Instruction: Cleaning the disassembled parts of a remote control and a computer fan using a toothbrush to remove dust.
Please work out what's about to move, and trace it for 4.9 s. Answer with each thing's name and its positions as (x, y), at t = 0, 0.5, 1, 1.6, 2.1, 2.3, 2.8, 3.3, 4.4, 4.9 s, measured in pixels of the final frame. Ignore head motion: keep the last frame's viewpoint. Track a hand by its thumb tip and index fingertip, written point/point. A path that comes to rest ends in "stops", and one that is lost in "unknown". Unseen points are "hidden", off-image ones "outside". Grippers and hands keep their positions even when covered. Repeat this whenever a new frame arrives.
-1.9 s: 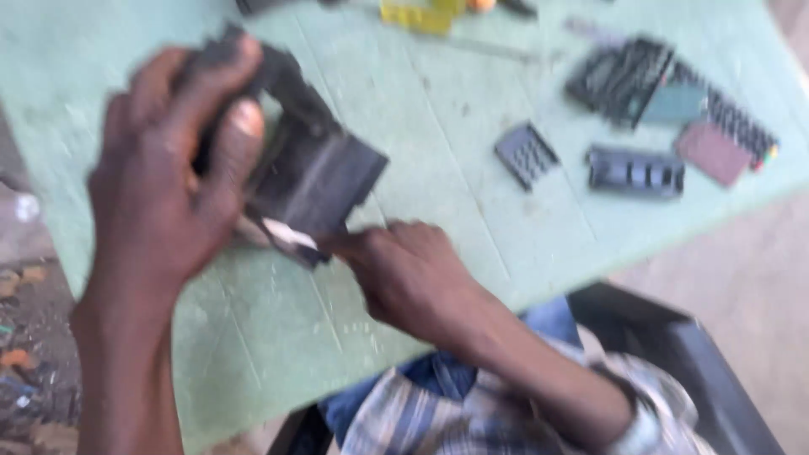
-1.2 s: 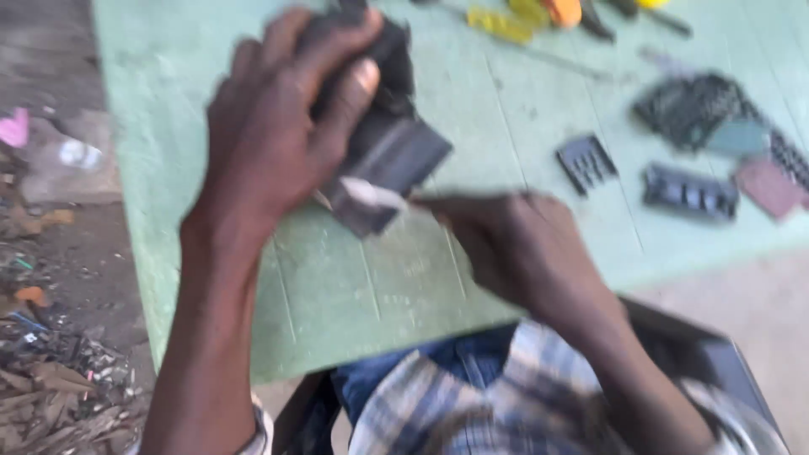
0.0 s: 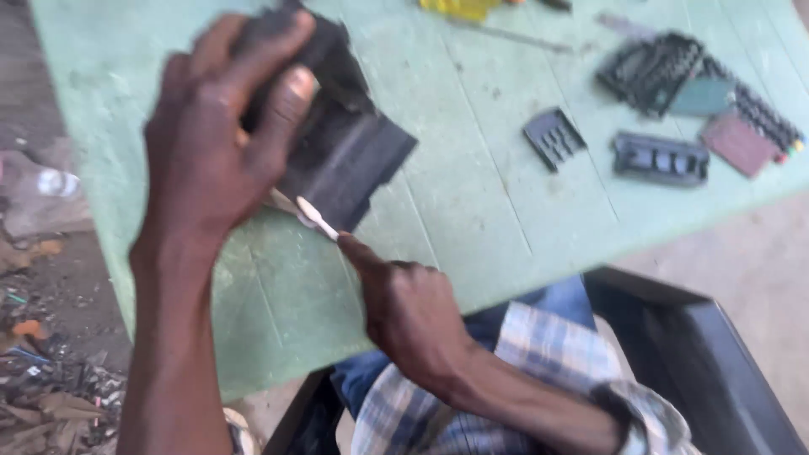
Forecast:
black plastic fan housing: (326, 126) (284, 133) (242, 150) (262, 164) (244, 155) (242, 156) (264, 153) (280, 156) (296, 69) (308, 69)
white and green toothbrush: (329, 230) (302, 217) (290, 197) (315, 192) (245, 128) (269, 179) (280, 203) (354, 158) hidden hidden
left hand: (295, 79)/(298, 19) (227, 135)/(226, 50) (189, 155)/(189, 74) (255, 114)/(286, 55) (219, 60)/(263, 33) (216, 67)/(264, 38) (250, 91)/(279, 45) (287, 111)/(293, 54) outside outside
right hand: (386, 288)/(337, 238) (361, 253)/(305, 206) (352, 236)/(328, 242) (347, 185)/(353, 169) (302, 102)/(302, 136) (313, 163)/(304, 171) (320, 216)/(327, 227) (411, 198)/(374, 168) (451, 167)/(415, 150) (454, 157)/(390, 119)

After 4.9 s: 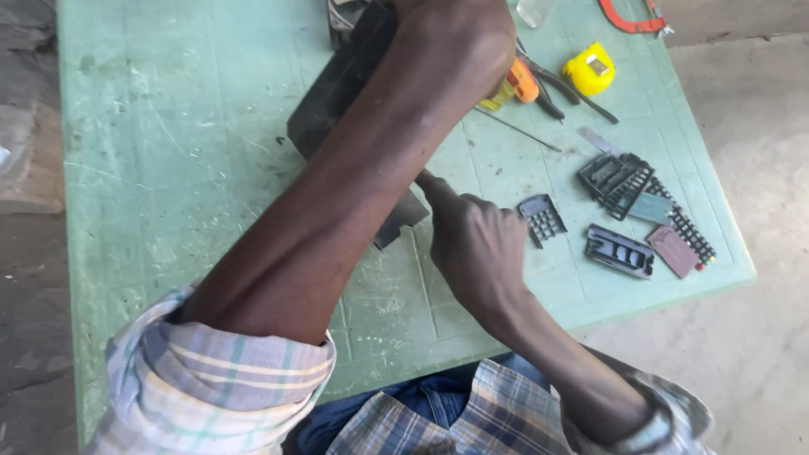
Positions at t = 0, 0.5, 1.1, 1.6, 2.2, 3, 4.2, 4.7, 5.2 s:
black plastic fan housing: (341, 107) (335, 111) (331, 114) (327, 114) (391, 153) (382, 169) (376, 166) (346, 108) (391, 161)
white and green toothbrush: hidden hidden hidden (417, 163) (379, 189) (374, 183) (409, 188) (471, 126) (408, 165)
left hand: (468, 65)/(474, 79) (447, 85)/(451, 87) (468, 90)/(463, 51) (454, 68)/(457, 77) (443, 111)/(429, 111) (468, 78)/(438, 98) (468, 82)/(441, 44) (467, 86)/(461, 76) unknown
right hand: (470, 212)/(420, 168) (456, 178)/(427, 150) (438, 225)/(411, 175) (446, 192)/(424, 168) (414, 209)/(376, 180) (399, 255)/(379, 190) (460, 239)/(433, 200) (497, 179)/(470, 145) (456, 199)/(425, 171)

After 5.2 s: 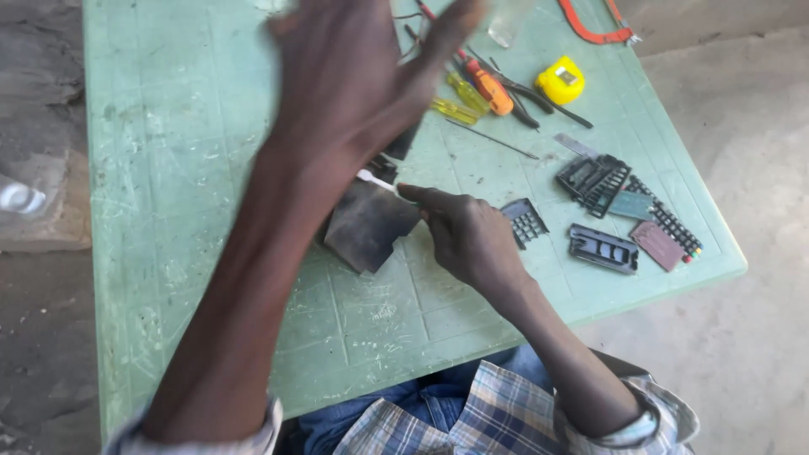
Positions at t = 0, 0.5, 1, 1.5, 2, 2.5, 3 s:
black plastic fan housing: (369, 183) (323, 199) (338, 140) (350, 112) (335, 124) (330, 100) (353, 94)
white and green toothbrush: (386, 186) (378, 199) (361, 208) (378, 132) (383, 143) (390, 140) (394, 143)
right hand: (432, 214)/(402, 191) (418, 230)/(391, 203) (390, 222)/(365, 206) (408, 168)/(387, 140) (444, 179)/(400, 142) (434, 150)/(397, 124) (451, 163)/(418, 134)

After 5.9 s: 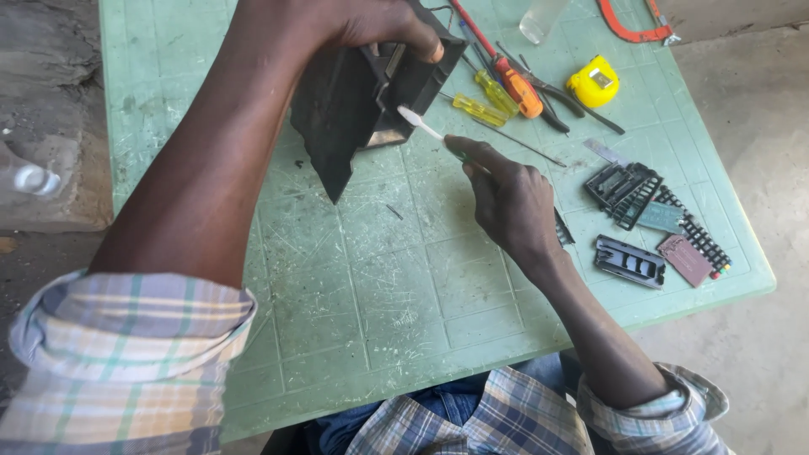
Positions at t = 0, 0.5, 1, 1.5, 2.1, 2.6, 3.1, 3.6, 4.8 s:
black plastic fan housing: (364, 95) (330, 107) (389, 130) (359, 165) (343, 148) (341, 145) (230, 40) (246, 102) (274, 115)
white and green toothbrush: (432, 133) (406, 145) (428, 175) (416, 200) (402, 229) (402, 230) (398, 230) stops
left hand: (440, 51)/(402, 36) (348, 91)/(343, 4) (424, 194)/(425, 69) (381, 213)/(430, 165) (382, 206)/(385, 178) (377, 190)/(377, 185) outside/(198, 32) (184, 79)/(212, 84) (208, 76)/(226, 116)
right hand: (474, 167)/(452, 137) (452, 188)/(428, 156) (457, 202)/(433, 168) (455, 239)/(429, 224) (444, 247)/(420, 236) (444, 250)/(422, 236) (442, 253)/(421, 232) (441, 249)/(420, 237) (439, 256)/(416, 234)

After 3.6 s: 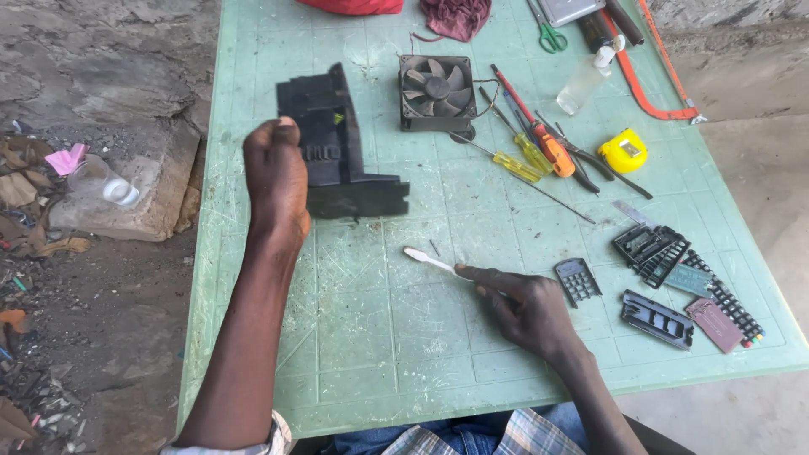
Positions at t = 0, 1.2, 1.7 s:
black plastic fan housing: (329, 149) (353, 161) (375, 203)
white and green toothbrush: (442, 265) (440, 270) (491, 241)
left hand: (286, 129)/(305, 134) (307, 128)/(315, 159) (326, 171)/(347, 194)
right hand: (482, 289)/(463, 276) (479, 296)/(459, 274) (519, 276)/(507, 250)

